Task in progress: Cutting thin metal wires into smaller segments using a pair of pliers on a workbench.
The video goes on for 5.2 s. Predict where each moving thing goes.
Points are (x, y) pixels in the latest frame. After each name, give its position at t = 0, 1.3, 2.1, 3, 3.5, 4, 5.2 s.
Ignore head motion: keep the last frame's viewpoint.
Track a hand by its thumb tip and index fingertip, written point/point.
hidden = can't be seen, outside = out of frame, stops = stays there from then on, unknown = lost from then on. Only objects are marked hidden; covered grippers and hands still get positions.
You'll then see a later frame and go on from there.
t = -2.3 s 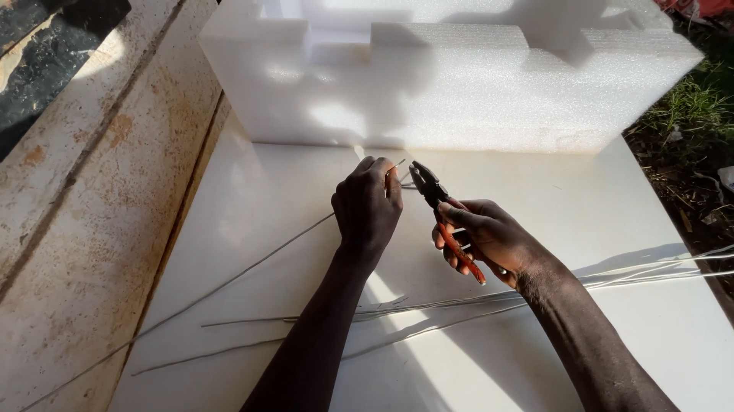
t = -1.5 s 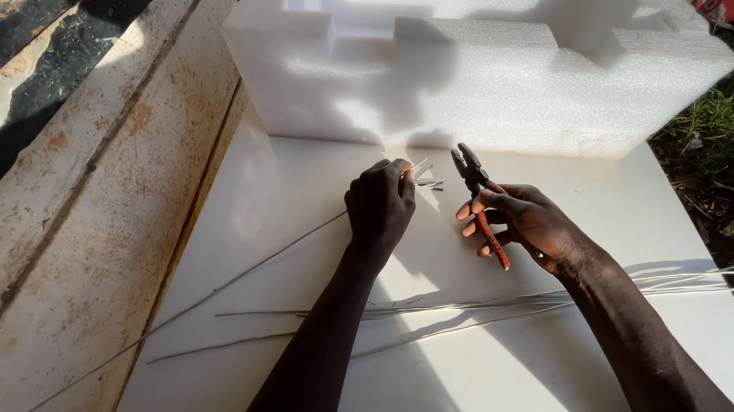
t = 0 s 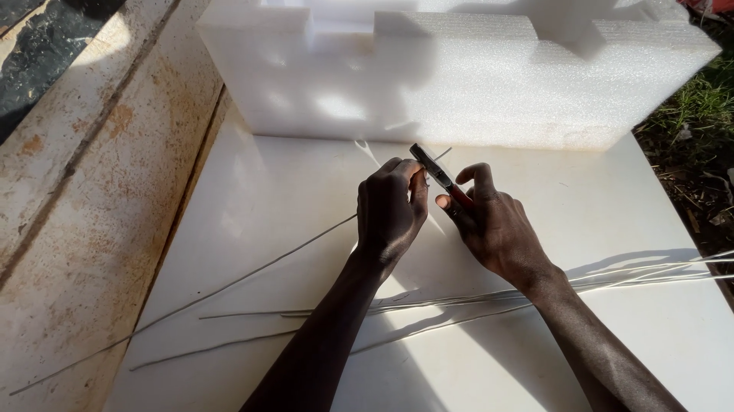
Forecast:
red-handled pliers: (448, 185) (439, 185) (459, 184) (445, 194) (438, 202) (451, 194) (440, 188)
long thin metal wire: (235, 282) (231, 285) (234, 277) (224, 280) (214, 283) (213, 282) (248, 270)
left hand: (420, 175)/(424, 172) (409, 173)/(411, 172) (400, 166)/(398, 170) (401, 169)/(400, 172) (390, 166)/(390, 167) (385, 167)/(388, 158) (411, 175)/(414, 176)
right hand: (441, 196)/(461, 198) (445, 207)/(457, 213) (459, 198)/(471, 219) (451, 213)/(452, 231) (439, 197)/(436, 229) (465, 189)/(448, 220) (438, 206)/(440, 219)

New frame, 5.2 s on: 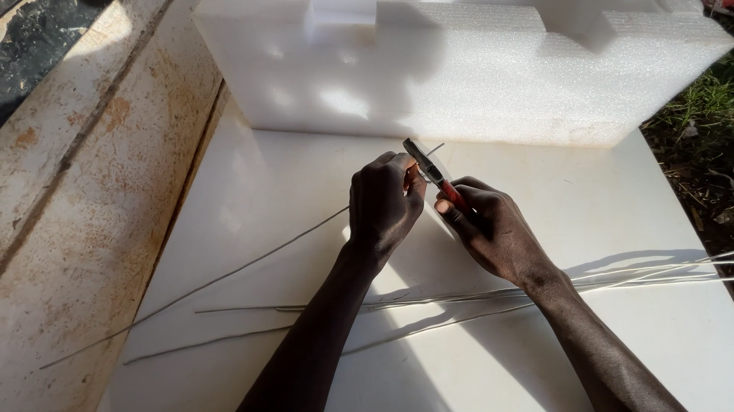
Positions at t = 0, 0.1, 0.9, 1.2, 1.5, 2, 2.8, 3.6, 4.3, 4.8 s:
red-handled pliers: (442, 183) (442, 183) (439, 181) (441, 176) (440, 177) (441, 176) (452, 186) (445, 203) (442, 200) (469, 182)
long thin metal wire: (245, 265) (246, 265) (246, 267) (248, 268) (247, 269) (247, 268) (240, 261) (234, 258) (227, 262) (231, 265)
left hand: (412, 170)/(415, 171) (413, 172)/(415, 175) (410, 168)/(414, 168) (411, 168)/(415, 169) (411, 168)/(415, 169) (411, 167)/(416, 167) (403, 165)/(405, 169) (403, 167)/(406, 168) (395, 170)/(398, 165) (389, 166)/(390, 159)
right hand: (440, 202)/(441, 215) (439, 201)/(441, 215) (436, 201)/(443, 211) (441, 195)/(450, 195) (435, 188)/(449, 203) (444, 190)/(451, 198) (452, 203)/(466, 229) (451, 198)/(458, 228) (443, 193)/(440, 223) (473, 185)/(463, 211)

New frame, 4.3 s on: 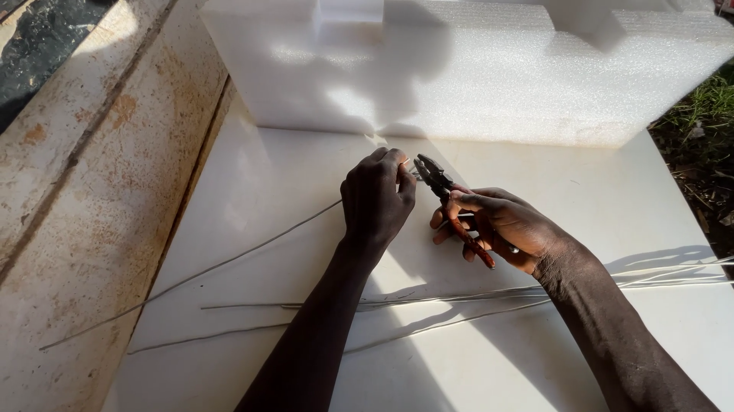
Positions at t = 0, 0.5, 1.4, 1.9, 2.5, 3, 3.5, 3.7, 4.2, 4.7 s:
red-handled pliers: (448, 199) (476, 181) (453, 187) (449, 184) (446, 179) (445, 175) (447, 180) (456, 182) (455, 186) (452, 191)
long thin metal wire: (233, 259) (236, 262) (272, 246) (277, 249) (276, 251) (276, 249) (271, 241) (269, 247) stops
left hand: (401, 168)/(404, 163) (394, 165)/(395, 158) (414, 168)/(418, 164) (422, 170)/(426, 171) (417, 166)/(422, 169) (418, 164)/(422, 167) (415, 167)/(419, 166) stops
right hand: (449, 192)/(446, 222) (480, 184)/(469, 210) (446, 202)/(450, 225) (446, 202)/(457, 222) (434, 181)/(453, 205) (432, 188)/(454, 201) (447, 194)/(461, 209) (459, 198)/(469, 220) (458, 203)/(472, 224) (456, 197)/(457, 232)

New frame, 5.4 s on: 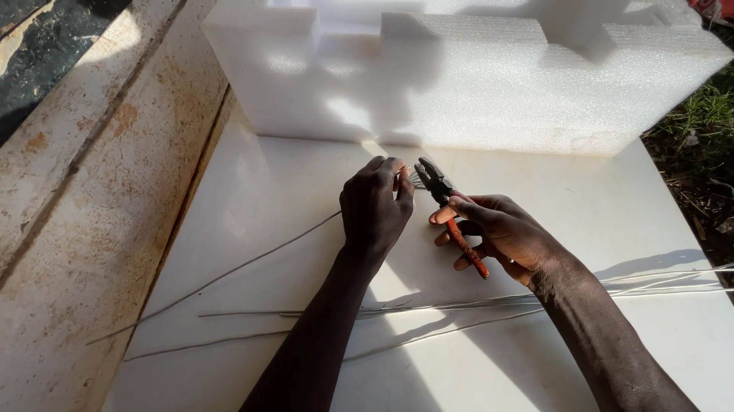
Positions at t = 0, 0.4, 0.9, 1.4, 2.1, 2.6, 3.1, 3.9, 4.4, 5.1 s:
red-handled pliers: (447, 204) (463, 191) (473, 187) (449, 193) (441, 189) (445, 184) (444, 180) (448, 190) (451, 192) (447, 206)
long thin metal wire: (257, 257) (258, 253) (270, 253) (291, 246) (292, 251) (294, 249) (298, 244) (282, 250) (283, 250) (276, 251)
left hand: (403, 173)/(403, 169) (395, 174)/(398, 162) (396, 174)/(398, 163) (417, 176)/(418, 176) (415, 175)/(418, 178) (419, 173)/(422, 174) (418, 171)/(422, 172) (403, 172)/(404, 168) stops
right hand: (451, 200)/(433, 224) (474, 190)/(453, 214) (468, 203)/(461, 214) (449, 213)/(444, 224) (435, 199)/(451, 204) (438, 199)/(451, 210) (443, 195)/(450, 204) (452, 209)/(464, 225) (455, 213)/(465, 231) (448, 209)/(450, 240)

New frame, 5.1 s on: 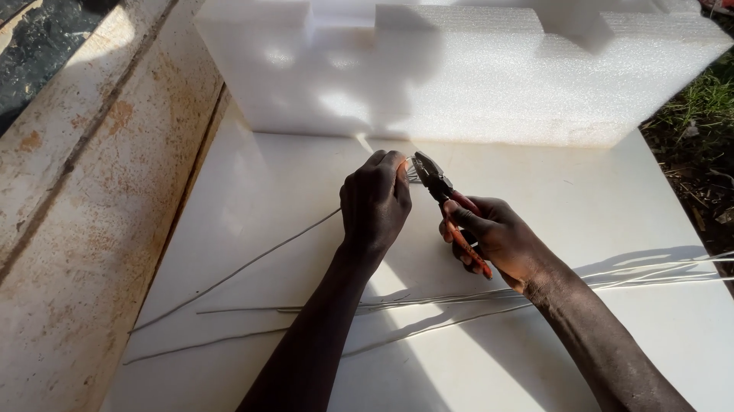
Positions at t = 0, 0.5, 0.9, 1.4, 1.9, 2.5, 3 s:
red-handled pliers: (446, 199) (460, 199) (456, 201) (485, 181) (494, 184) (449, 189) (448, 187)
long thin metal wire: (275, 247) (277, 251) (277, 249) (278, 247) (286, 243) (301, 234) (316, 236)
left hand: (401, 165)/(406, 162) (397, 170)/(401, 167) (395, 174)/(401, 161) (391, 173)/(394, 168) (399, 171)/(402, 163) (401, 165)/(403, 165) (418, 173)/(422, 169)
right hand: (448, 202)/(450, 234) (459, 197)/(452, 223) (465, 199)/(453, 226) (498, 179)/(480, 201) (497, 186)/(486, 206) (457, 216)/(451, 229) (450, 209)/(449, 218)

